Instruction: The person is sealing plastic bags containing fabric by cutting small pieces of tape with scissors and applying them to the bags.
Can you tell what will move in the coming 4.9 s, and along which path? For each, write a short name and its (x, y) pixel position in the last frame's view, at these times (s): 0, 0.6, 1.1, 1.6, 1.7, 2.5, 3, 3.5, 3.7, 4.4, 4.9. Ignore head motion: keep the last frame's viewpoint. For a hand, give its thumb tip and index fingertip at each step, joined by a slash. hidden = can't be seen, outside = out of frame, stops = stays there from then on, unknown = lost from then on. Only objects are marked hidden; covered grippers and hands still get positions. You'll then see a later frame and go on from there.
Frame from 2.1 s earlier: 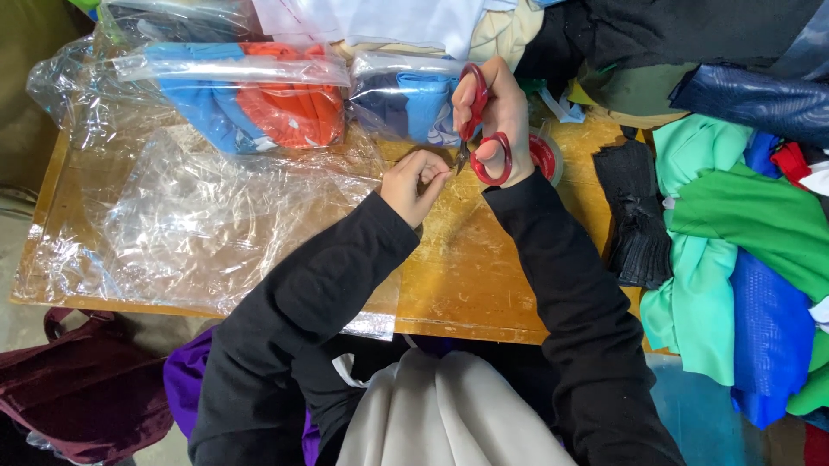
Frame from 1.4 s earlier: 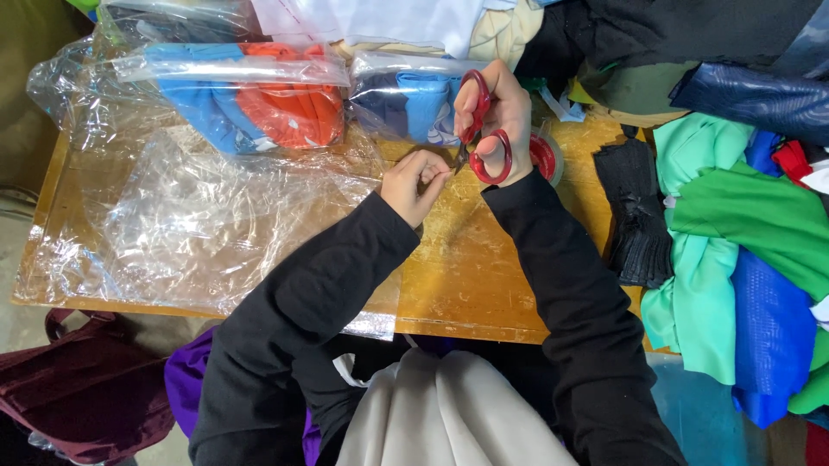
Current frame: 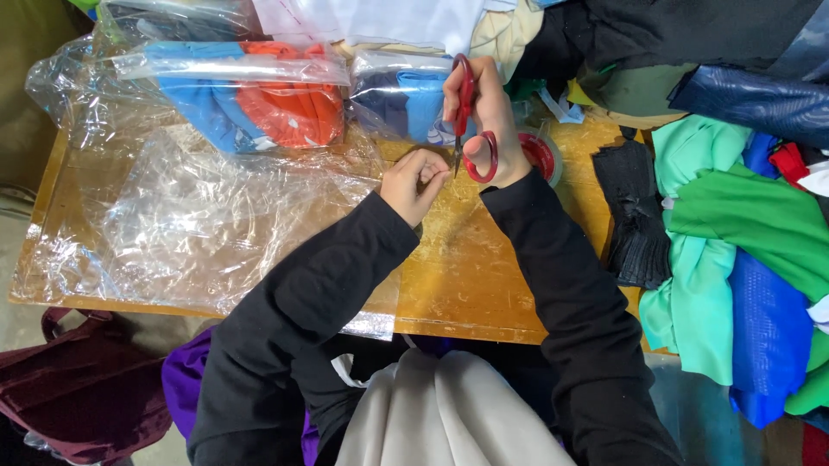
red-handled scissors: (464, 129) (506, 147) (480, 150) (478, 153) (477, 153) (469, 153) (477, 157) (468, 167) (479, 199) (641, 188) (641, 188)
left hand: (445, 170)/(442, 172) (445, 168)/(442, 170) (444, 168)/(440, 170) (443, 167)/(440, 170) (443, 168)/(440, 170) (445, 170)/(443, 171) (447, 171)/(442, 169) (434, 159)/(431, 157) (430, 159)/(431, 149) (443, 168)/(443, 162) (464, 201)/(460, 170)
right hand: (479, 152)/(452, 93) (556, 170)/(524, 103) (511, 174)/(492, 121) (504, 172)/(486, 122) (503, 172)/(486, 122) (483, 169)/(468, 131) (481, 158)/(473, 143) (463, 199)/(454, 149) (524, 222)/(485, 166) (614, 126)/(620, 118) (474, 210)/(473, 199)

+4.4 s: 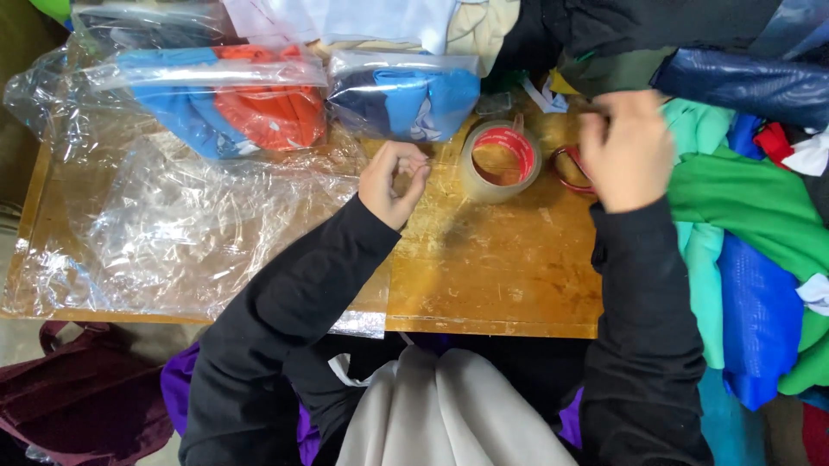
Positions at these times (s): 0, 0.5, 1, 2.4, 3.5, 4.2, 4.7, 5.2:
roll of clear tape with red core: (500, 160) (500, 160) (500, 160) (489, 162) (499, 161) (499, 161) (506, 162) (544, 139)
left hand: (423, 166)/(422, 159) (446, 198)/(439, 167) (428, 181)/(422, 157) (431, 181)/(433, 160) (450, 177)/(431, 165) (454, 177)/(437, 166) (442, 178)/(436, 180) (444, 200)/(439, 201)
right hand: (593, 116)/(599, 107) (456, 206)/(454, 196) (542, 142)/(546, 139) (491, 118)/(492, 129) (580, 121)/(590, 108) (502, 220)/(541, 117) (489, 195)/(551, 123) (505, 166)/(588, 123)

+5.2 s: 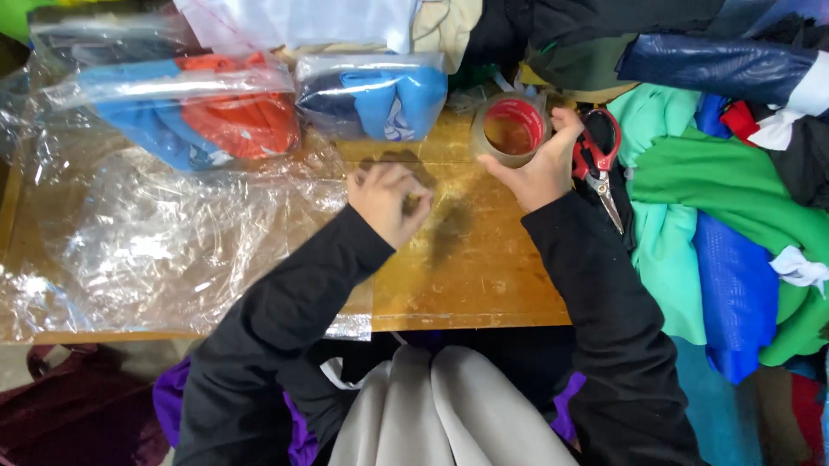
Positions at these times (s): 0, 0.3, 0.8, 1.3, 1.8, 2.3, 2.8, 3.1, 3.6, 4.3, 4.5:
red-handled scissors: (598, 168) (568, 141) (589, 145) (499, 151) (406, 136) (400, 139) (396, 140) (396, 140) (396, 140) (402, 144) (402, 145)
roll of clear tape with red core: (510, 129) (480, 143) stops
left hand: (425, 197)/(420, 199) (408, 183)/(407, 183) (412, 178)/(409, 176) stops
right hand: (482, 160)/(561, 111) (544, 156)/(579, 114) (586, 157)/(609, 134) (577, 68)/(569, 85) (425, 141)/(423, 97) (411, 136)/(415, 105) (409, 156)/(412, 107) (407, 153)/(412, 109) (408, 150)/(412, 108) (409, 142)/(420, 115) (409, 139)/(419, 118)

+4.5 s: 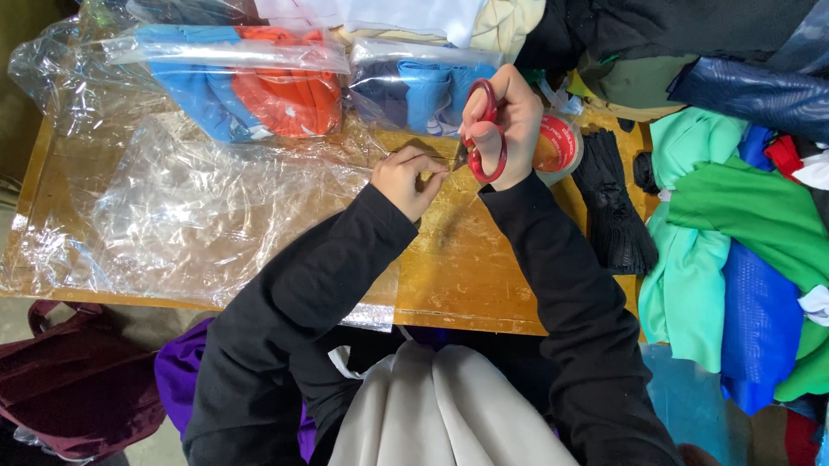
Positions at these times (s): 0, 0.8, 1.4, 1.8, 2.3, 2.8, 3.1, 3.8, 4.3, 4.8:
left hand: (443, 171)/(442, 171) (441, 168)/(442, 167) (439, 169)/(441, 168) (439, 166)/(440, 167) (439, 168)/(440, 167) (439, 166)/(439, 167) (438, 166)/(440, 167) (439, 166)/(440, 168) (439, 166)/(439, 167) (432, 157)/(433, 157)
right hand: (478, 133)/(480, 113) (459, 156)/(458, 80) (465, 142)/(466, 86) (515, 119)/(493, 91) (484, 128)/(477, 101) (489, 130)/(483, 101) (471, 136)/(470, 111) (466, 142)/(465, 115) (471, 131)/(471, 117) (462, 137)/(469, 126)

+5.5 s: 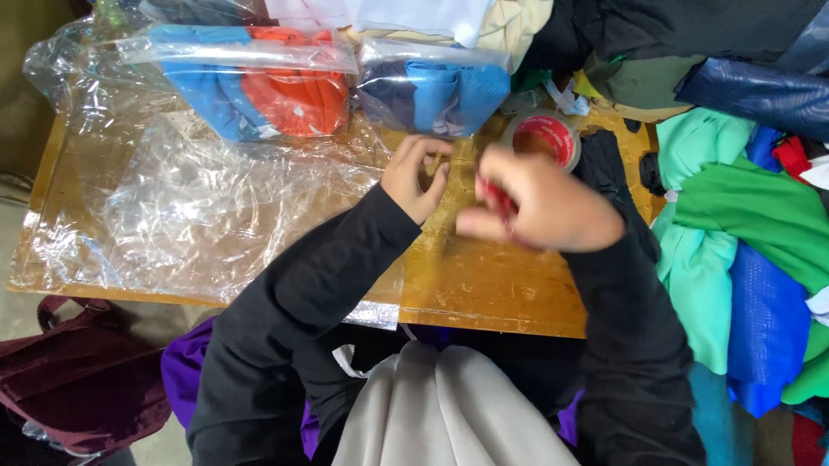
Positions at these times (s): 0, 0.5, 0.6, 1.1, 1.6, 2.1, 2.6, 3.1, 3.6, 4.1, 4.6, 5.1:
red-handled scissors: (499, 205) (496, 239) stops
roll of clear tape with red core: (541, 142) (541, 142) (541, 142) (541, 142) (541, 150) (557, 154) (561, 147) (555, 148) (554, 149) (550, 157) (555, 150) (565, 147)
left hand: (444, 163)/(448, 150) (457, 172)/(465, 160) (462, 176)/(471, 162) (467, 181)/(458, 129) (468, 185)/(464, 141) (525, 101)/(585, 76) (542, 83)/(601, 54) (537, 79)/(598, 42) (526, 89)/(576, 34) (525, 81)/(556, 26) (523, 86)/(554, 30) (534, 74)/(575, 30)
right hand: (464, 219)/(486, 199) (481, 205)/(482, 190) (488, 195)/(491, 176) (500, 181)/(498, 185) (540, 120)/(547, 128) (552, 118)/(554, 135) (549, 120)/(553, 121) (552, 130)/(555, 120) (554, 131)/(553, 124) (552, 122)/(552, 115) (559, 125)/(561, 141) (660, 115)/(659, 104)

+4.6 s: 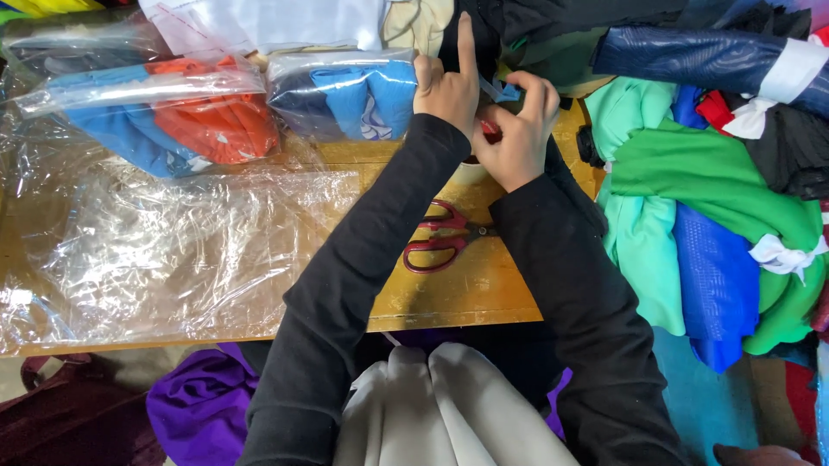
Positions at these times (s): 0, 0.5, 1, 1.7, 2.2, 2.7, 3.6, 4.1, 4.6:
red-handled scissors: (453, 234) (453, 234) (453, 234) (453, 234) (453, 234) (428, 241) (491, 170) (432, 130) (415, 134)
roll of clear tape with red core: (478, 142) (483, 138) (467, 135) (471, 151) (436, 156) stops
left hand: (451, 82)/(466, 24) (455, 69)/(479, 22) (425, 161)/(433, 121) (431, 182)/(405, 144) (425, 170)/(413, 155) (408, 167)/(407, 164) stops
right hand: (481, 117)/(486, 133) (564, 95)/(559, 84) (494, 135)/(515, 113) (498, 139)/(506, 129) (477, 173)/(472, 174) (408, 259)/(419, 234) (469, 226)/(472, 139) (446, 178)/(425, 90) (409, 164)/(402, 100)

